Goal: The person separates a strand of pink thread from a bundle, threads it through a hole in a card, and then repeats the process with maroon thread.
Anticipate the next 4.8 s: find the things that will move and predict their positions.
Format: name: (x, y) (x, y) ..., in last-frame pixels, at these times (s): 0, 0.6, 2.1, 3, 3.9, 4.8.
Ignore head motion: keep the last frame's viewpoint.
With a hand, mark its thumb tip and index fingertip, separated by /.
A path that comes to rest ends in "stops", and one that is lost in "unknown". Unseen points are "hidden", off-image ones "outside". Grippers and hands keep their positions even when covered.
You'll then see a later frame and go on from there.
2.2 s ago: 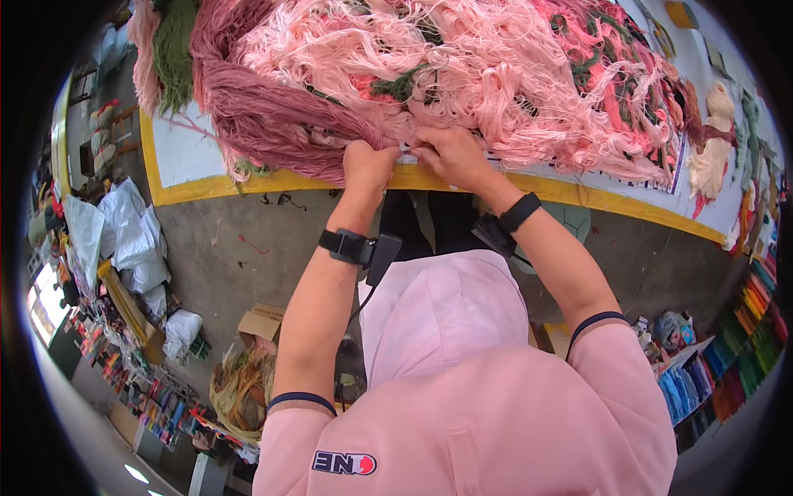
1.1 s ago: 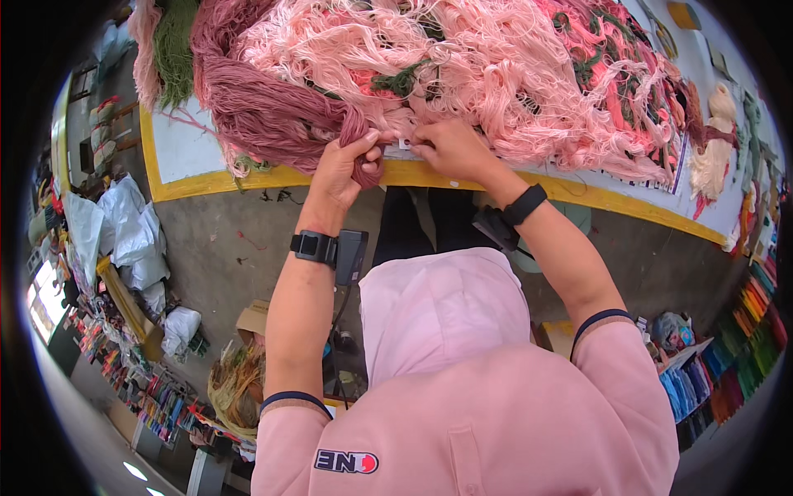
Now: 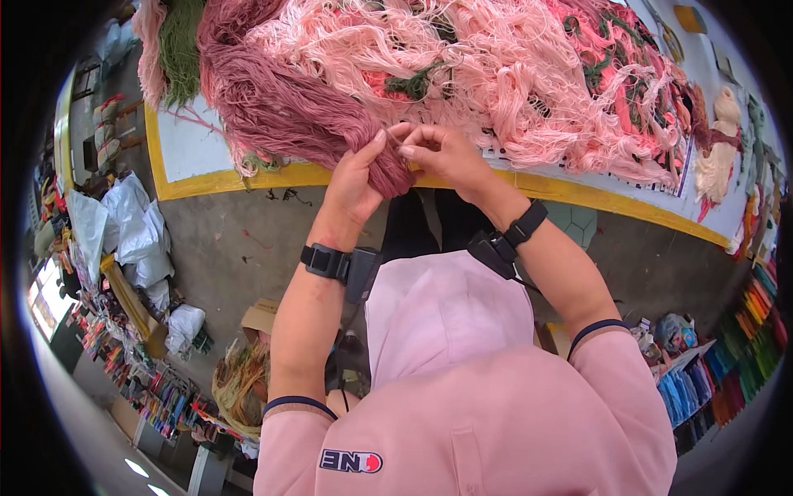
maroon thread bundle: (287, 109) (287, 107) (232, 130) (288, 122) (291, 116) (294, 106)
left hand: (380, 132)/(407, 129) (403, 141)/(404, 126) (155, 200)/(147, 181) (425, 147)/(425, 152) (415, 139)/(413, 141) (389, 135)/(414, 128)
right hand: (405, 149)/(405, 155) (417, 147)/(416, 153) (713, 201)/(710, 198) (441, 140)/(442, 135) (442, 139)/(445, 144) (409, 159)/(408, 160)

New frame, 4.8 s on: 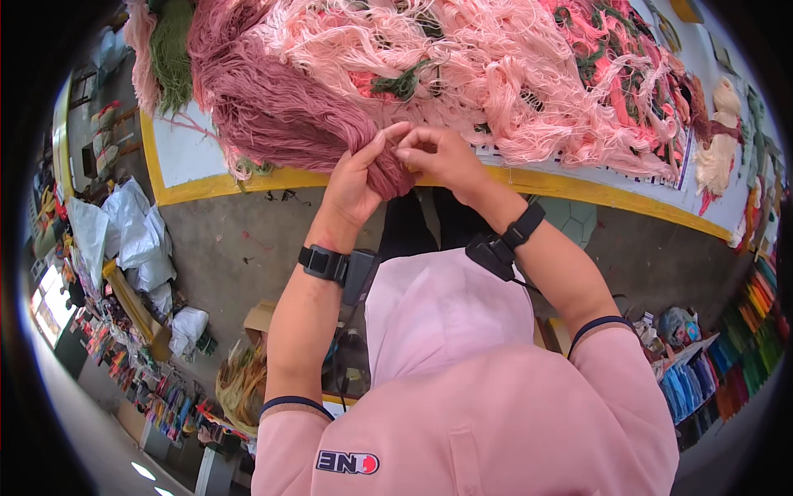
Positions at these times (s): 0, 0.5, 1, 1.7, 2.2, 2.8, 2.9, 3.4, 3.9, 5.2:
maroon thread bundle: (283, 109) (282, 111) (283, 109) (226, 100) (287, 116) (288, 115) (287, 115) (293, 115) (218, 79) (291, 107)
left hand: (379, 134)/(405, 127) (383, 134)/(400, 124) (399, 147)/(407, 139) (216, 144)/(213, 155) (421, 140)/(415, 141) (426, 140)/(423, 149) (420, 142)/(415, 153) (435, 152)/(435, 154) (253, 98)/(271, 94) (393, 134)/(421, 128)
right hand: (399, 157)/(399, 159) (401, 154)/(402, 158) (414, 158)/(411, 162) (678, 175)/(676, 164) (444, 137)/(448, 133) (439, 137)/(442, 133) (441, 138)/(445, 132) (442, 139)/(445, 145) (444, 135)/(432, 132) (421, 158)/(420, 161)

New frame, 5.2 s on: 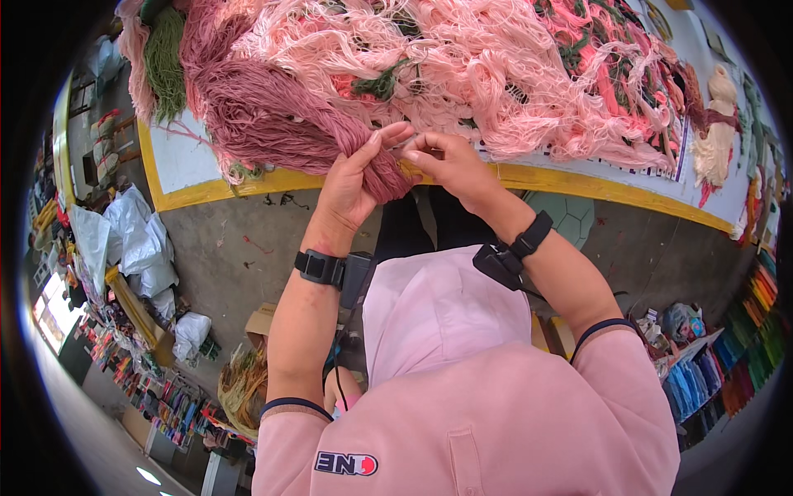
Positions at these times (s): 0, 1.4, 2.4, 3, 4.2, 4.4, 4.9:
maroon thread bundle: (275, 112) (270, 113) (254, 116) (243, 112) (281, 117) (285, 117) (289, 117)
left hand: (375, 133)/(404, 127) (365, 144)/(378, 139) (358, 145)/(389, 133) (316, 135)/(348, 123) (413, 139)/(407, 143) (418, 142)/(414, 142) (423, 136)/(424, 135)
right hand: (405, 157)/(404, 160) (430, 153)/(430, 161) (391, 165)/(392, 164) (436, 183)/(442, 184) (447, 130)/(443, 125) (442, 127)/(442, 127) (438, 125)/(438, 124)

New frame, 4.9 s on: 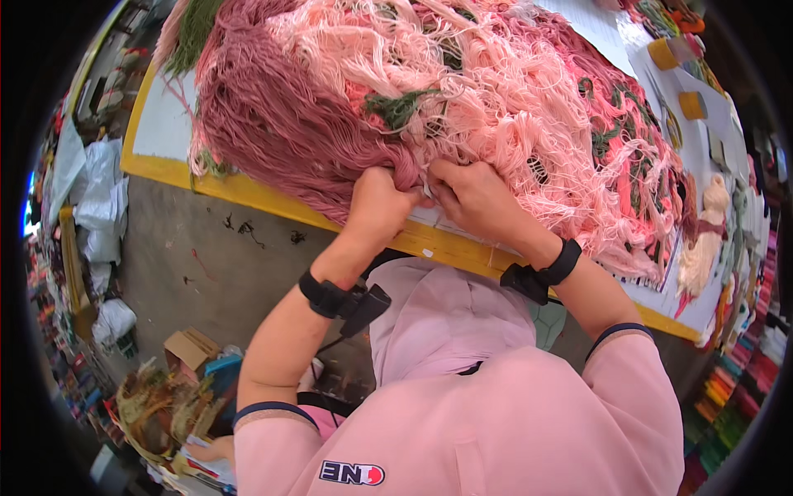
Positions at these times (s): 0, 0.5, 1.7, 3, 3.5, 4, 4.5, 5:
maroon thread bundle: (283, 118) (285, 127) (291, 103) (297, 117) (263, 142) (291, 125) (304, 128) (307, 131)
left hand: (417, 194)/(419, 195) (404, 188)/(399, 187) (399, 129)/(431, 133) (413, 178)/(418, 148) (161, 141)/(177, 109) (407, 180)/(404, 191) (435, 204)/(420, 206) (443, 204)/(440, 202)
right hand: (440, 185)/(440, 183) (429, 177)/(433, 187) (456, 156)/(442, 138) (443, 170)/(438, 179) (715, 212)/(718, 187) (460, 193)/(460, 195) (461, 197)/(459, 195) (453, 192)/(453, 189)

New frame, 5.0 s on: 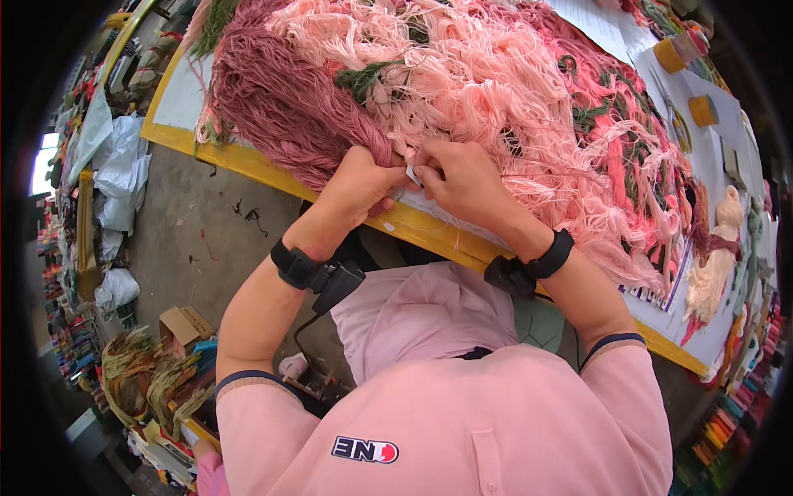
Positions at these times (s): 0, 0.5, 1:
left hand: (413, 180)/(412, 180) (367, 143)/(376, 143) (408, 173)/(405, 177)
right hand: (422, 167)/(424, 166) (424, 185)/(430, 178) (430, 168)/(433, 172)

